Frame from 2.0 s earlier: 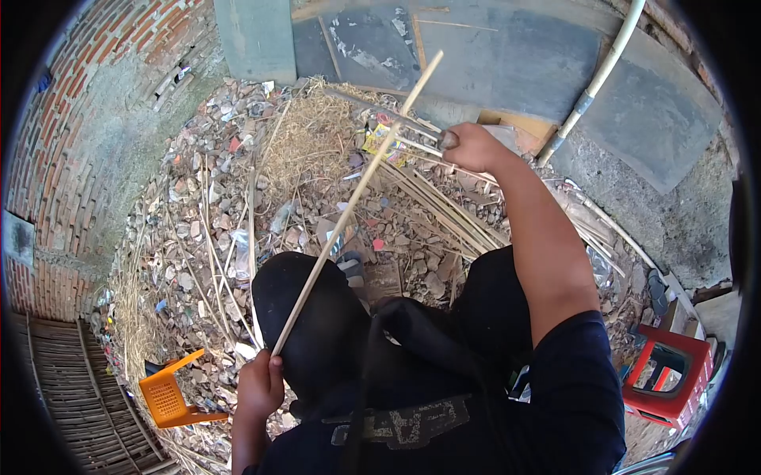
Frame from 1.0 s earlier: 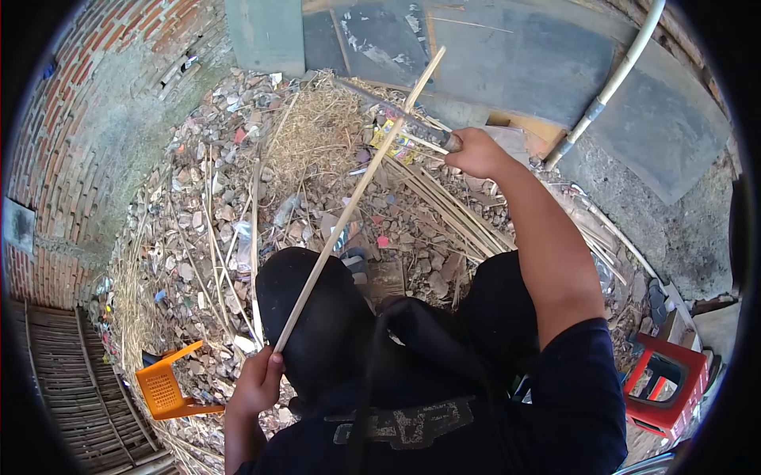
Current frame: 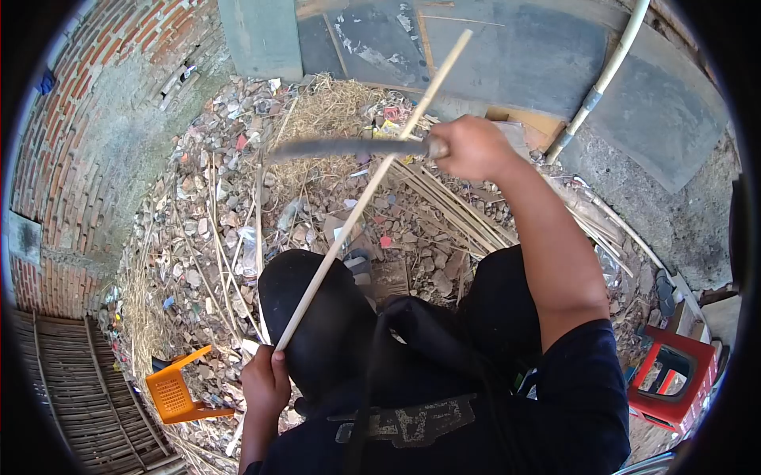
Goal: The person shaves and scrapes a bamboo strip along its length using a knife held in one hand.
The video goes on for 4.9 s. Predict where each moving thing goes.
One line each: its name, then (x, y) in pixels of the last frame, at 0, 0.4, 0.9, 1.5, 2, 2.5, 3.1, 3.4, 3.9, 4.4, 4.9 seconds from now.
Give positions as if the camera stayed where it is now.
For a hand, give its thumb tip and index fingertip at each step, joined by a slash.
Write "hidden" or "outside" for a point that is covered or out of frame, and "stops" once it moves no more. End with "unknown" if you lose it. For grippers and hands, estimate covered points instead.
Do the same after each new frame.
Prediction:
long pale bamboo strip: (356, 214) (342, 219) (345, 214) (352, 214) (349, 217) (354, 213) (364, 200) (354, 221) (356, 213) (349, 218) (345, 214)
long knife with wooden handle: (363, 147) (364, 148) (338, 176) (356, 159) (372, 146) (380, 131) (363, 141) (405, 111) (400, 111) (368, 138) (338, 183)
right hand: (442, 161)/(442, 150) (433, 174)/(432, 162) (419, 186)/(420, 175) (432, 183)/(430, 177) (437, 174)/(441, 165) (442, 170)/(444, 158) (448, 159)/(446, 149) (454, 149)/(455, 140) (462, 150)/(458, 139) (431, 172)/(433, 164) (416, 195)/(417, 185)

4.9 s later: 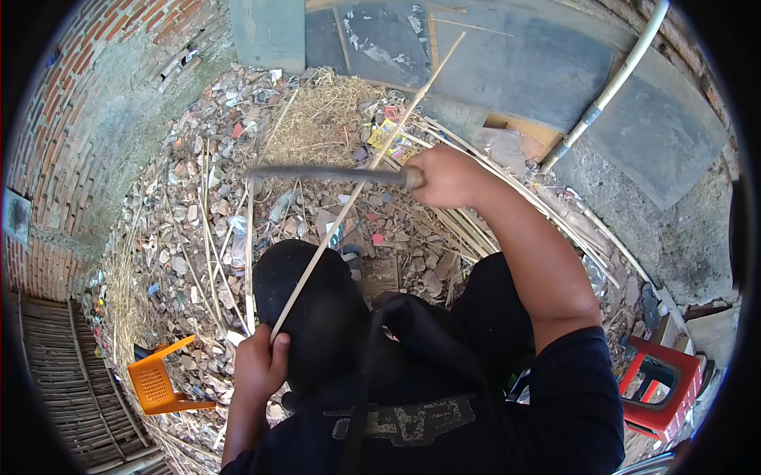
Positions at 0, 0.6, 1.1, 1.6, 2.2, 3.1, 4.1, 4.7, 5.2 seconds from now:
long pale bamboo strip: (347, 207) (348, 207) (343, 203) (348, 213) (358, 203) (364, 207) (355, 218) (364, 202) (352, 196)
long knife with wooden handle: (342, 175) (366, 143) (372, 141) (376, 141) (354, 178) (354, 176) (400, 108) (404, 112) (361, 164)
left hand: (281, 332)/(272, 347) (276, 327)/(272, 346) (278, 331)/(274, 348) (279, 330)/(271, 345) (282, 328)/(273, 344) (284, 331)/(273, 342) (273, 347)/(265, 355) stops
right hand: (420, 192)/(421, 183) (431, 173)/(427, 163) (438, 173)/(436, 166) (437, 170)/(438, 164) (436, 175)/(433, 165) (440, 172)/(436, 160) (452, 159)/(447, 152) (474, 151)/(469, 139) (446, 160)/(441, 148)

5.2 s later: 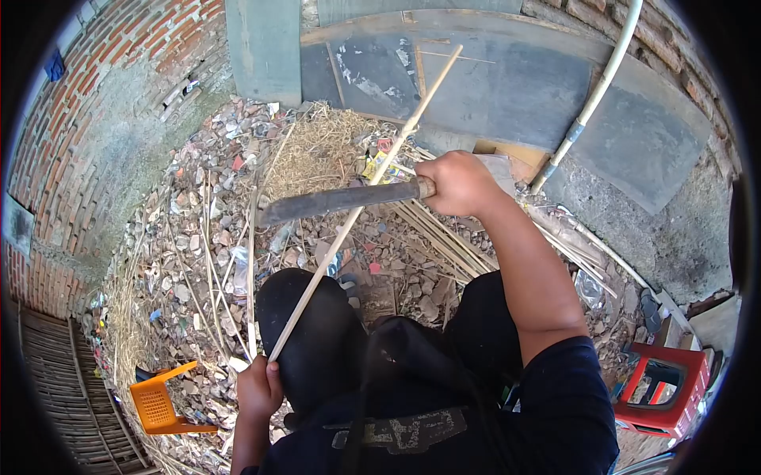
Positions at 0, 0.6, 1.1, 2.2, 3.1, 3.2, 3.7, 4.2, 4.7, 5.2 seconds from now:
long pale bamboo strip: (347, 227) (347, 233) (351, 238) (359, 246) (359, 242) (359, 243) (358, 250) (354, 251) (353, 250) (357, 244)
long knife with wooden handle: (354, 197) (390, 141) (381, 151) (490, 95) (513, 108) (515, 104) (510, 107) (505, 102) (500, 102) (497, 102)
right hand: (432, 190)/(427, 179) (449, 175)/(445, 165) (447, 181)/(443, 170) (465, 135)/(469, 139) (474, 138)/(468, 141) (476, 138)/(470, 141) (474, 143)/(467, 146) (469, 145)/(463, 147) (465, 144)/(460, 148) (463, 144)/(457, 148)

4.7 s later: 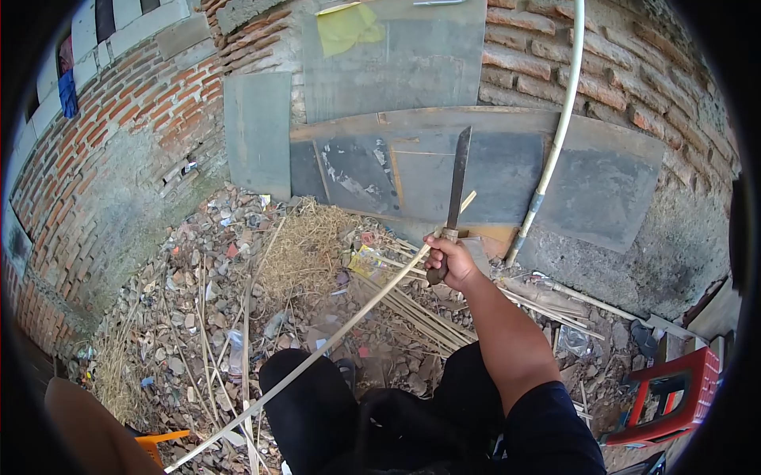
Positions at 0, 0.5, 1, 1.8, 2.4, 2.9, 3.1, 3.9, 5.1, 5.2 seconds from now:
long pale bamboo strip: (341, 332) (344, 327) (346, 325) (345, 320) (309, 315) (333, 326) stops
long knife with wooden handle: (457, 197) (454, 198) (453, 201) (451, 193) (397, 237) (342, 282) (341, 291) (351, 281) (346, 278) (336, 312)
left hand: (216, 427)/(176, 341) (214, 414)/(174, 326) (213, 411)/(167, 322) (272, 412)/(258, 407) (273, 427)/(274, 436) (279, 426)/(275, 429) (283, 429)/(275, 432) (278, 426)/(272, 435) stops
right hand: (429, 238)/(427, 241) (427, 239)/(424, 241) (428, 239)/(425, 242) (419, 234)/(420, 239) (399, 266)/(410, 264) (398, 300)/(399, 287) (398, 304)/(397, 291) (404, 299)/(405, 291) (402, 296)/(399, 291) (398, 304)/(393, 299)

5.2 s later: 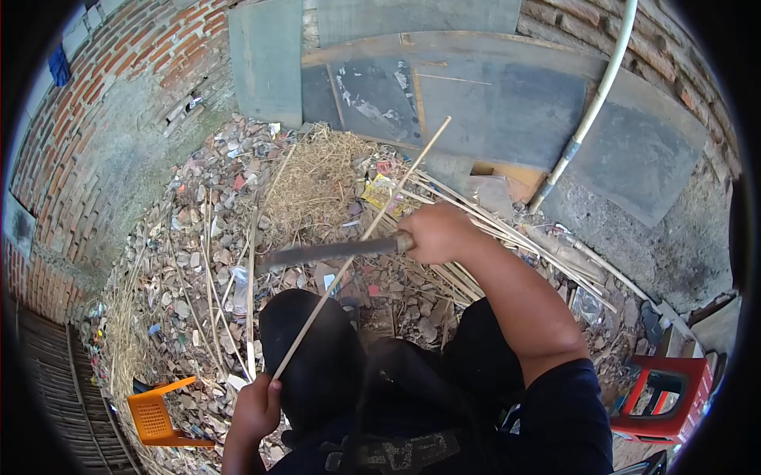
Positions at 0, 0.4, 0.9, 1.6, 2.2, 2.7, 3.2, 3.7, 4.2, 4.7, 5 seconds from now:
long pale bamboo strip: (344, 268) (344, 267) (348, 264) (348, 268) (354, 259) (355, 263) (343, 262) (339, 242) (347, 246) (354, 253) (351, 255)
long knife with wooden handle: (345, 249) (355, 225) (356, 234) (407, 167) (387, 192) (395, 190) (410, 176) (426, 144) (378, 179) (374, 199) (392, 173)
left hand: (276, 382)/(271, 392) (275, 381)/(269, 392) (277, 378)/(271, 390) (270, 393)/(265, 405) (270, 390)/(268, 405) (264, 392)/(261, 409) (235, 399)/(231, 416) (251, 393)/(255, 410) (260, 387)/(261, 399) (255, 387)/(255, 401) (256, 387)/(255, 400)
right hand: (418, 244)/(413, 237) (427, 230)/(425, 221) (428, 223)/(426, 213) (448, 207)/(449, 198) (455, 208)/(451, 198) (464, 204)/(460, 191) (470, 199)/(470, 188) (459, 191)/(461, 182) (434, 216)/(433, 204) (440, 215)/(438, 204) (449, 207)/(447, 197)

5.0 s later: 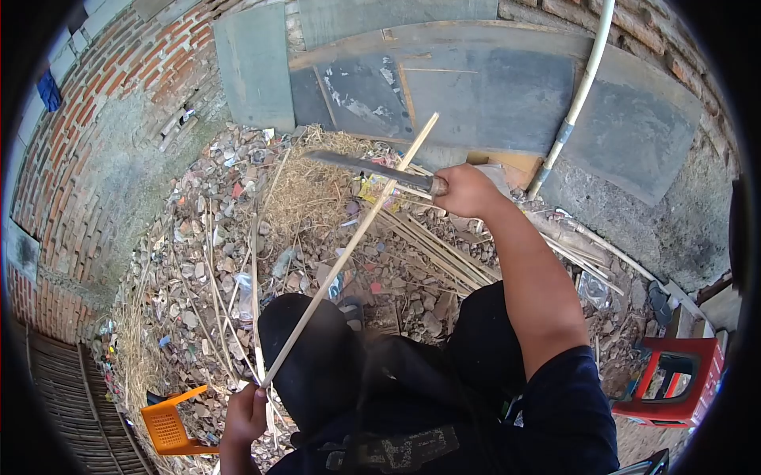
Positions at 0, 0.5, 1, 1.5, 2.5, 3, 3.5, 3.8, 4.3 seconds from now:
long pale bamboo strip: (346, 254) (349, 254) (343, 262) (345, 271) (340, 269) (339, 269) (342, 267) (344, 264) (335, 264)
long knife with wooden handle: (380, 170) (378, 181) (407, 148) (406, 162) (414, 151) (425, 143) (439, 135) (447, 135) (503, 149)
left hand: (260, 390)/(260, 403) (262, 389)/(261, 401) (261, 389)/(260, 401) (256, 394)/(253, 409) (244, 403)/(244, 419) (238, 397)/(237, 415) (243, 394)/(243, 412) (245, 396)/(245, 413) (235, 408)/(234, 425)
right hand: (440, 200)/(438, 190) (445, 200)/(447, 190) (456, 192)/(454, 182) (461, 189)/(461, 181) (467, 191)/(462, 176) (471, 182)/(469, 170) (479, 174)/(480, 163) (477, 176)/(478, 169) (496, 174)/(501, 167)

